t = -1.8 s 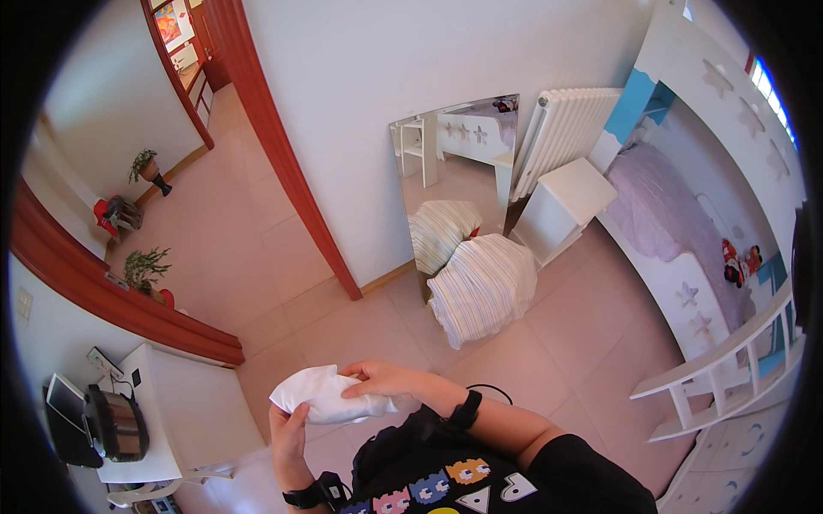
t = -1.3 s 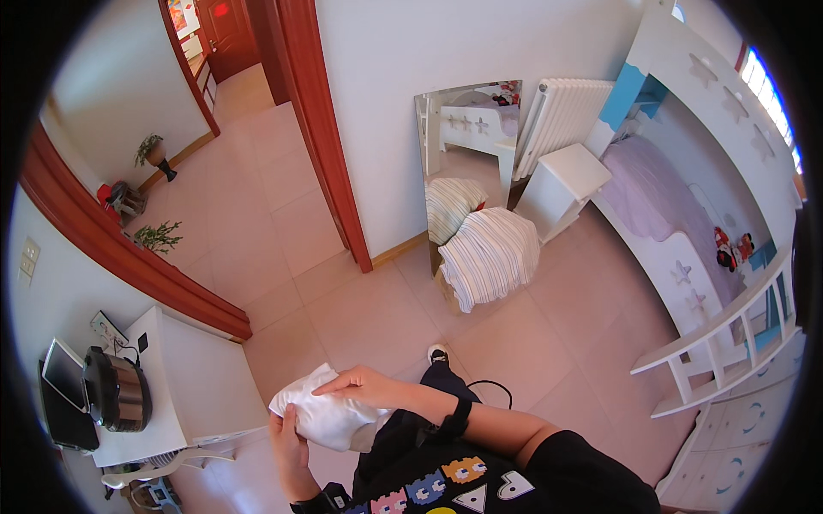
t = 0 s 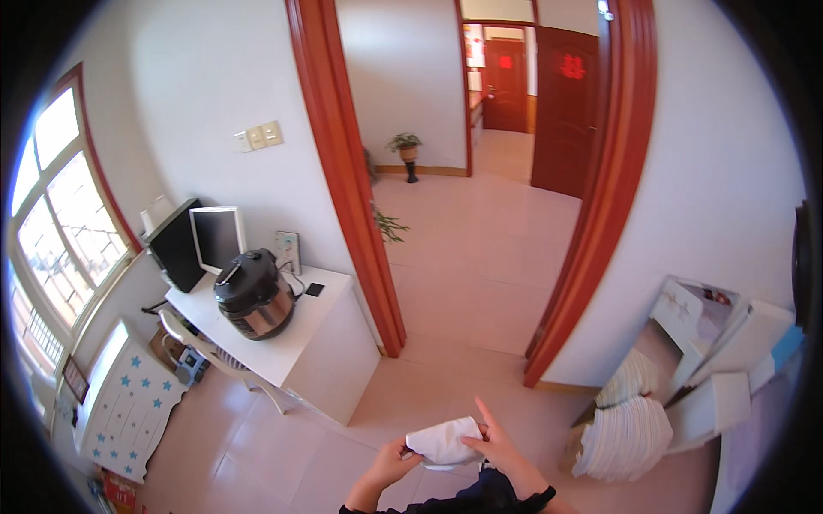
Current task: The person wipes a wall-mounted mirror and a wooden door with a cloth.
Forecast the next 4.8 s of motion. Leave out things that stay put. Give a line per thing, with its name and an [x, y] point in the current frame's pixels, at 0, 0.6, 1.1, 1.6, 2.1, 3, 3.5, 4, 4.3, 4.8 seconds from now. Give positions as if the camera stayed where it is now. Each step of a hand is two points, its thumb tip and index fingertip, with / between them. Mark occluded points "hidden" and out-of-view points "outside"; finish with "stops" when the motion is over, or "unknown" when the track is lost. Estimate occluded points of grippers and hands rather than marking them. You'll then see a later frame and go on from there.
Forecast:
white cloth: [444, 442] [477, 374] [484, 320] [454, 251] [451, 240] [492, 181] [505, 167] [518, 160] [533, 165] [565, 166]
left hand: [422, 453]/[425, 440] [471, 388]/[458, 364] [466, 318]/[467, 309] [439, 254]/[444, 246] [440, 249]/[439, 247] [486, 185]/[492, 184] [507, 164]/[506, 164] [510, 162]/[513, 165] [525, 161]/[527, 164] [571, 159]/[571, 159]
right hand: [463, 442]/[475, 408] [493, 368]/[481, 357] [493, 315]/[495, 294] [470, 255]/[470, 255] [466, 217]/[464, 219] [495, 175]/[495, 179] [507, 163]/[509, 164] [526, 155]/[525, 155] [545, 163]/[547, 164] [566, 173]/[561, 177]

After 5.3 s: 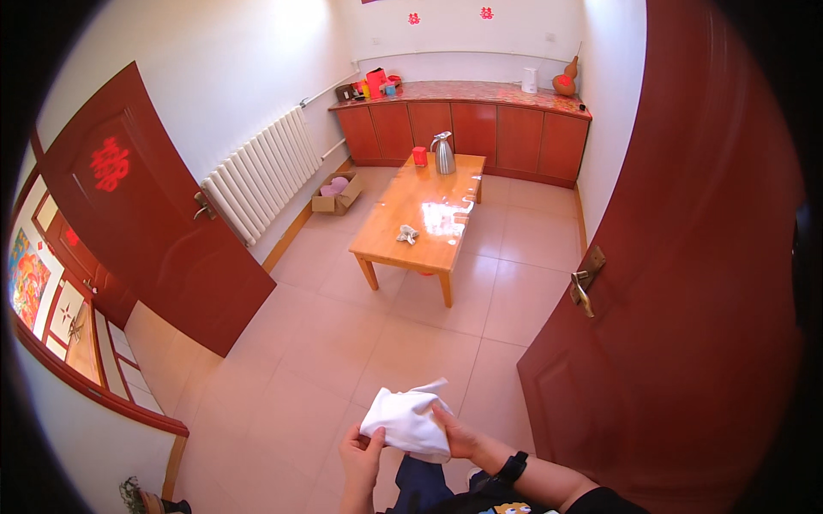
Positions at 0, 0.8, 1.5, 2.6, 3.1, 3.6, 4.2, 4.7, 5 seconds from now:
white cloth: [408, 421] [305, 348] [267, 287] [242, 238] [203, 273] [175, 303] [113, 251] [99, 233] [74, 225]
left hand: [385, 429]/[379, 422] [289, 346]/[294, 339] [260, 281]/[264, 278] [243, 248]/[237, 235] [200, 273]/[197, 268] [167, 305]/[169, 305] [114, 253]/[106, 250] [109, 231]/[102, 226] [80, 223]/[73, 218]
right hand: [435, 409]/[416, 411] [332, 338]/[341, 319] [269, 274]/[269, 290] [239, 243]/[239, 247] [212, 248]/[211, 253] [212, 228]/[211, 232] [200, 213]/[202, 213] [201, 222]/[202, 221] [203, 221]/[203, 221]

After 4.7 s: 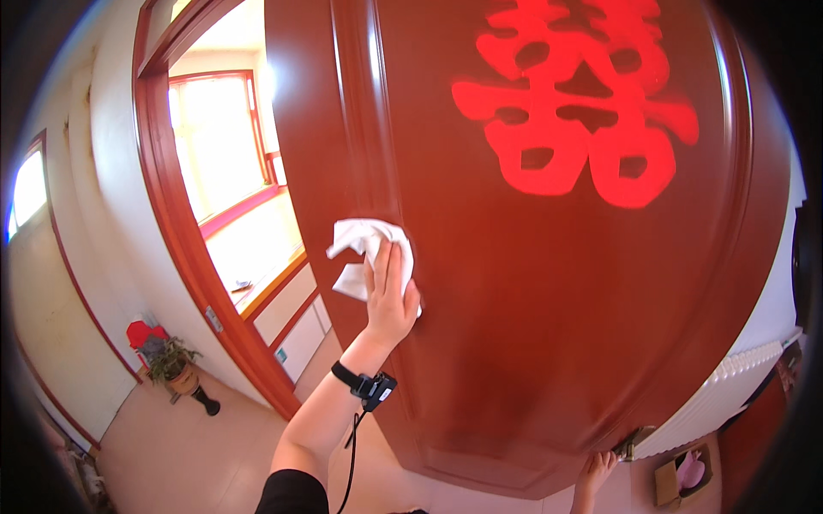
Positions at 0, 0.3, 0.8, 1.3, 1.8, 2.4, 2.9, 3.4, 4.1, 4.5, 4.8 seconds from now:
white cloth: [370, 254] [297, 148] [382, 293] [534, 390] [419, 234] [527, 352] [392, 287] [338, 303] [300, 348] [277, 412] [262, 406]
left hand: [408, 283]/[396, 249] [328, 155]/[307, 123] [424, 317]/[405, 287] [528, 407]/[549, 398] [462, 255]/[442, 212] [536, 375]/[547, 363] [430, 312]/[425, 277] [373, 322]/[356, 297] [306, 367]/[304, 347] [267, 407]/[273, 399] [263, 413]/[260, 404]
right hand: [593, 459]/[595, 459] [596, 457]/[596, 455] [598, 453]/[598, 450] [598, 444]/[598, 444] [593, 440]/[596, 439] [595, 442]/[595, 437] [607, 444]/[607, 438] [575, 460]/[576, 449] [358, 402]/[353, 394] [281, 412]/[285, 403] [258, 407]/[264, 387]

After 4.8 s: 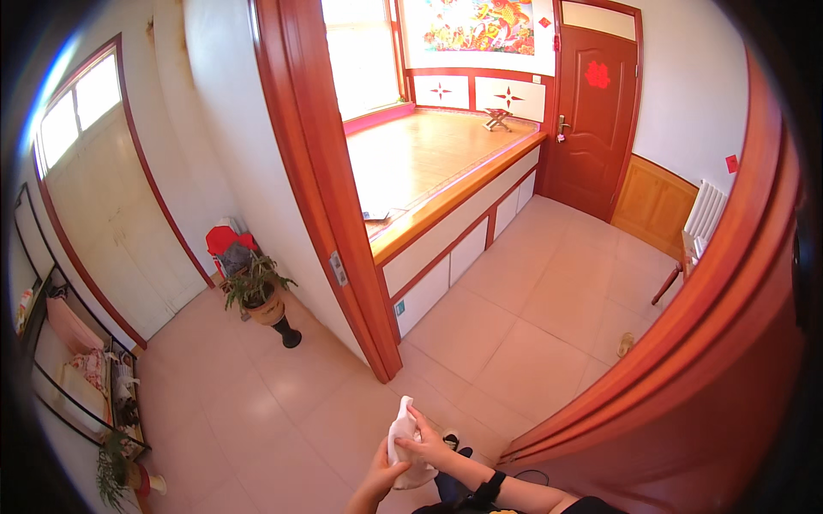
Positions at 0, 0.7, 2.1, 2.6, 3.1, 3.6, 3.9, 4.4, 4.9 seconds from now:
white cloth: [406, 442] [416, 330] [372, 248] [386, 245] [388, 240] [387, 244] [388, 250] [390, 262] [385, 273]
left hand: [412, 461]/[401, 435] [415, 327]/[412, 318] [372, 250]/[365, 251] [387, 246]/[381, 247] [388, 241]/[382, 241] [387, 246]/[382, 246] [389, 252]/[384, 253] [393, 263]/[386, 266] [382, 273]/[375, 279]
right hand: [399, 442]/[413, 407] [419, 316]/[415, 309] [381, 243]/[378, 243] [380, 230]/[380, 214] [378, 234]/[376, 221] [378, 235]/[376, 221] [379, 234]/[376, 221] [380, 231]/[376, 213] [377, 228]/[373, 225]

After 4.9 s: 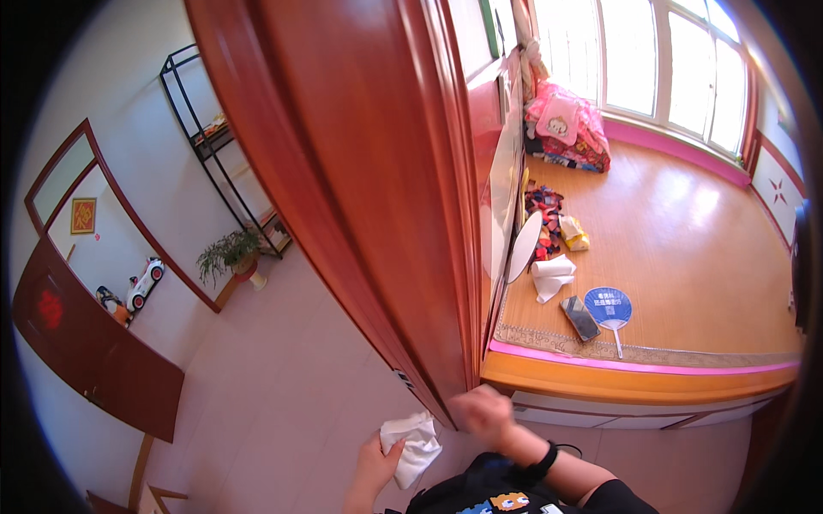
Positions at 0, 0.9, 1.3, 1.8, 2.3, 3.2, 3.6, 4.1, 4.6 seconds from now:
white cloth: [413, 445] [526, 252] [497, 336] [487, 341] [500, 352] [398, 434] [365, 453] [379, 455] [393, 458]
black smartphone: [580, 319] [580, 319] [580, 319] [580, 319] [580, 319] [580, 319] [580, 315] [572, 315] [563, 317]
left hand: [403, 443]/[399, 435] [348, 484]/[347, 465] [350, 485]/[349, 475] [362, 476]/[361, 466] [351, 481]/[350, 469] [399, 442]/[386, 427] [373, 460]/[351, 449] unknown
right hand: [464, 407]/[459, 403] [524, 268]/[539, 233] [483, 352]/[502, 320] [466, 362]/[480, 339] [479, 363]/[507, 338] [484, 400]/[483, 399] [576, 332]/[592, 306] [565, 323]/[580, 297] [560, 331]/[566, 298]

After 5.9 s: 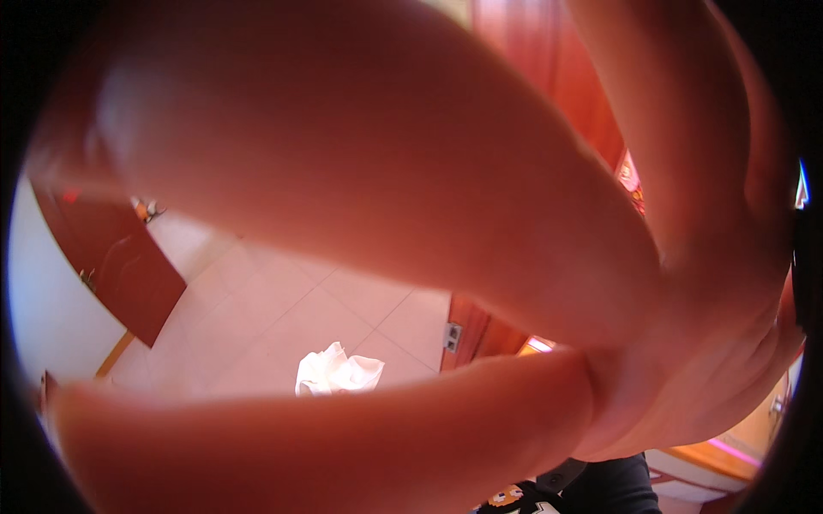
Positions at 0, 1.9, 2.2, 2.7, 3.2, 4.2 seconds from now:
white cloth: [338, 371] [252, 403] [249, 407] [210, 390] [250, 398] [233, 396]
left hand: [341, 399]/[328, 380] [259, 414]/[256, 417] [250, 420]/[250, 423] [220, 396]/[215, 396] [256, 395]/[258, 402] [239, 397]/[240, 402]
right hand: [599, 130]/[314, 86] [341, 315]/[344, 319] [332, 316]/[335, 318] [268, 297]/[271, 299] [297, 276]/[300, 278] [277, 281]/[281, 284]

